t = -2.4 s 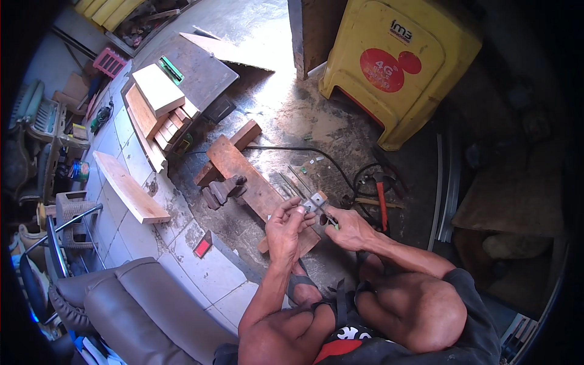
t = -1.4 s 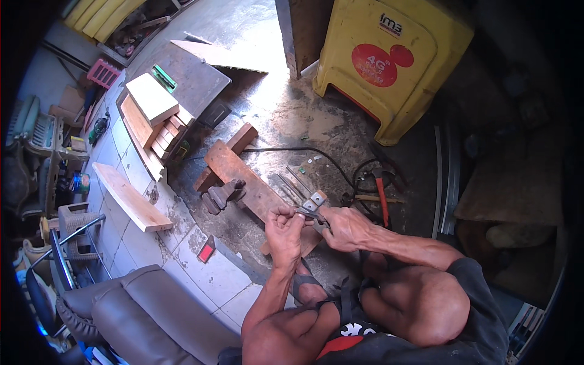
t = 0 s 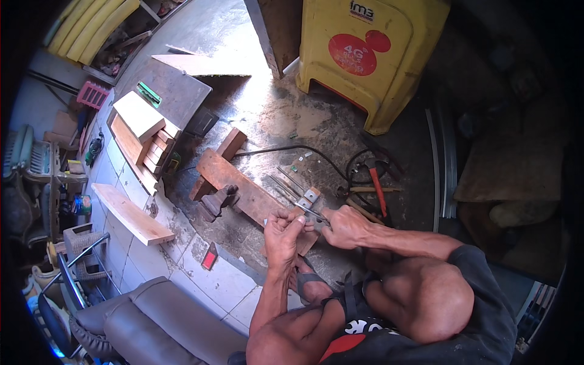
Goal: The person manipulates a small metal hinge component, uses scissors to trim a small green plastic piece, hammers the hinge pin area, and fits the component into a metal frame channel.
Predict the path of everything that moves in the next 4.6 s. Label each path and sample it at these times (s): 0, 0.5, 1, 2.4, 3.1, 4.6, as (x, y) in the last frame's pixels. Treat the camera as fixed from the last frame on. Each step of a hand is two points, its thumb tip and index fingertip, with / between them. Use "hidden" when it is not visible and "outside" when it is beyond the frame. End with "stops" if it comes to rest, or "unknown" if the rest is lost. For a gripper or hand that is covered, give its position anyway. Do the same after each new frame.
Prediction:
green-handled metal snips: (316, 214) (335, 214) (337, 215) stops
small flat metal piece: (302, 217) (254, 207) stops
small flat metal piece: (266, 222) (266, 222) (265, 223) (254, 213) stops
left hand: (299, 216)/(287, 214) (253, 208)/(251, 205) (268, 225)/(260, 217) (254, 212)/(252, 211) stops
right hand: (326, 228)/(319, 207) (344, 228)/(337, 208) (344, 225)/(335, 205) (346, 228)/(338, 208) stops

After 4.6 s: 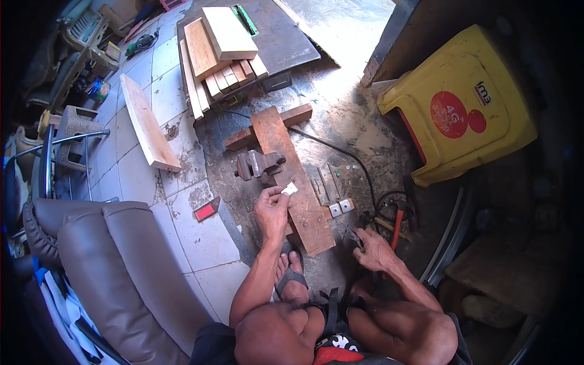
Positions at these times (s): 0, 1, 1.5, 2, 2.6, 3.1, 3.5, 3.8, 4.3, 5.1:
green-handled metal snips: (354, 238) (409, 275) (415, 272) (403, 276) (417, 322) (408, 302) (411, 290) (411, 290) (405, 307) (413, 286)
long aluminium channel: (454, 237) (454, 237) (458, 230) (453, 226) (450, 222) (461, 223) (454, 222) (456, 224) (452, 228) (454, 223)
left hand: (286, 193)/(281, 189) (365, 176)/(364, 170) (396, 222)/(395, 216) (416, 242)/(410, 243) (437, 240)/(425, 236) (449, 238)/(445, 248) (431, 249)/(430, 246) (434, 252)/(431, 248) (428, 257)/(427, 251) (434, 250)/(431, 245)
right hand: (357, 251)/(357, 231) (402, 278)/(407, 278) (411, 274)/(416, 275) (396, 276)/(396, 269) (409, 325)/(407, 304) (400, 309)/(396, 298) (407, 292)/(401, 282) (408, 290)/(400, 285) (402, 309)/(389, 304) (409, 287)/(398, 290)

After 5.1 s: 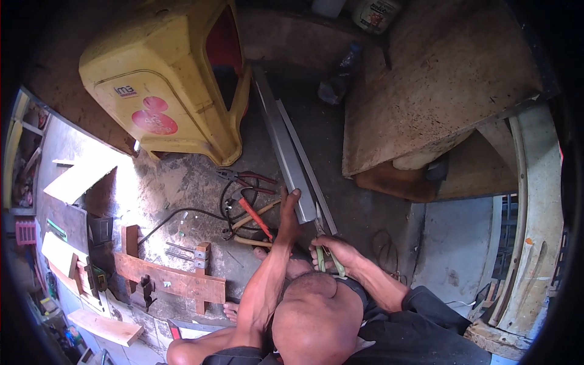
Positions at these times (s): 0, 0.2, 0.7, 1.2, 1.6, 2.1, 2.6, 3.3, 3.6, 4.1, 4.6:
green-handled metal snips: (320, 232) (319, 230) (319, 242) (321, 241) (319, 240) (326, 262) (340, 257) (353, 240) (355, 254) (336, 235) (329, 221)
long aluminium channel: (286, 151) (286, 152) (284, 158) (286, 160) (285, 159) (282, 152) (280, 146) (286, 148) (297, 144) (289, 143) (289, 144)
left hand: (297, 191)/(298, 182) (297, 193)/(299, 184) (296, 201)/(295, 188) (300, 204)/(296, 192) (298, 204)/(294, 191) (293, 192)/(295, 185) (287, 186)/(294, 181) (297, 182)/(300, 174) (308, 188)/(301, 175) (302, 182)/(306, 176) (304, 185)/(304, 178)
right hand: (314, 239)/(311, 249) (314, 239)/(311, 247) (315, 250)/(314, 257) (317, 249)/(315, 256) (314, 249)/(312, 253) (326, 270)/(316, 262) (334, 269)/(325, 258) (353, 243)/(348, 251) (344, 265)/(339, 260) (330, 241)/(326, 247) (323, 229)/(318, 238)

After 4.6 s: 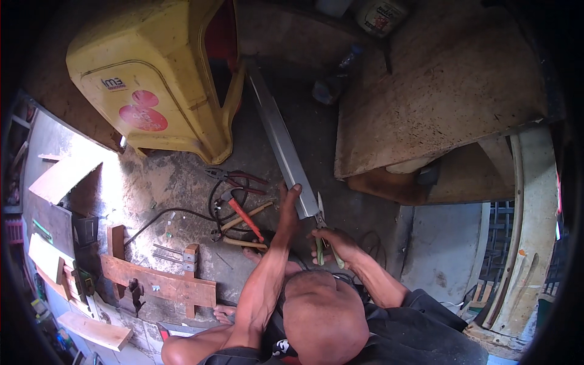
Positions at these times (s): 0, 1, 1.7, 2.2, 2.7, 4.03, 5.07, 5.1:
green-handled metal snips: (321, 224) (322, 243) (318, 244) (292, 245) (263, 249) (262, 246) (249, 246) (248, 246)
long aluminium channel: (282, 143) (284, 157) (282, 157) (267, 149) (237, 150) (252, 169) (254, 175) (253, 175)
left hand: (296, 187)/(296, 179) (300, 206)/(293, 194) (298, 207)/(290, 194) (277, 212)/(276, 216) (226, 214)/(228, 218) (229, 239)/(234, 238) (222, 239)/(229, 240) (222, 239)/(229, 241)
right hand: (316, 232)/(311, 241) (319, 253)/(320, 262) (314, 253)/(317, 259) (287, 246)/(290, 252) (265, 266)/(259, 264) (259, 255)/(267, 261) (255, 254)/(262, 258) (255, 255)/(262, 259)

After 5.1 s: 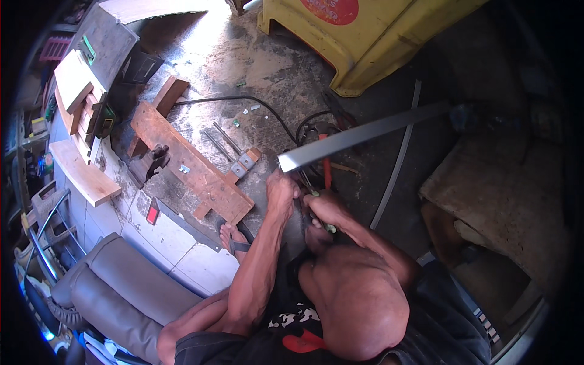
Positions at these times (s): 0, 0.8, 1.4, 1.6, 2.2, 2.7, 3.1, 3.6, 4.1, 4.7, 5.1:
green-handled metal snips: (308, 188) (311, 187) (311, 190) (305, 190) (312, 188) (321, 189) (318, 191) (321, 188) (319, 194) (317, 188) (320, 189)
long aluminium channel: (367, 132) (365, 126) (368, 133) (353, 120) (358, 111) stops
left hand: (291, 164)/(296, 170) (292, 168)/(294, 176) (286, 169)/(288, 180) (281, 167)/(284, 178) (284, 166)/(262, 142) (287, 154)/(271, 135) (294, 151)/(285, 144) (293, 154)/(282, 148) (288, 146)/(291, 154) (289, 150)/(294, 158) (292, 150)/(293, 159)

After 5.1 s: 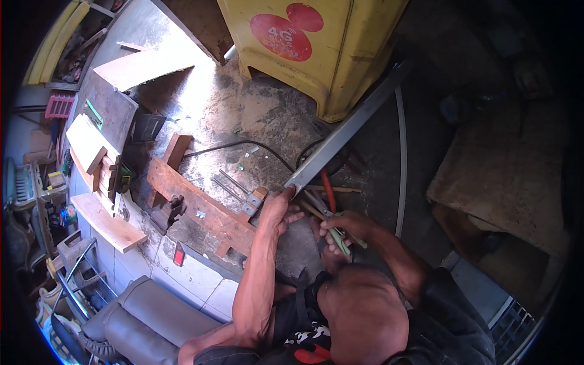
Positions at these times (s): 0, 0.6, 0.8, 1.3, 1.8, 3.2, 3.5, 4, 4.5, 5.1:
green-handled metal snips: (326, 214) (302, 156) (302, 156) (293, 145) (293, 147) (304, 210) (306, 206) (297, 196) stops
long aluminium channel: (347, 130) (354, 124) (358, 128) (355, 119) (355, 121) (351, 125) (352, 123) (356, 124) (354, 118) (352, 116)
left hand: (293, 183)/(298, 190) (299, 188)/(296, 187) (296, 186)/(288, 184) (296, 173)/(280, 172) (279, 175)/(270, 175) (275, 174)/(277, 181) (272, 175)/(272, 184) (282, 179)/(282, 189) (286, 177)/(289, 181) (289, 182)/(293, 187)
right hand: (326, 222)/(326, 233) (304, 171)/(316, 145) (303, 171)/(316, 145) (293, 159)/(307, 137) (292, 159)/(308, 136) (300, 216)/(299, 228) (303, 214)/(298, 227) (297, 205)/(287, 213) (299, 204)/(287, 204) (298, 209)/(288, 210)

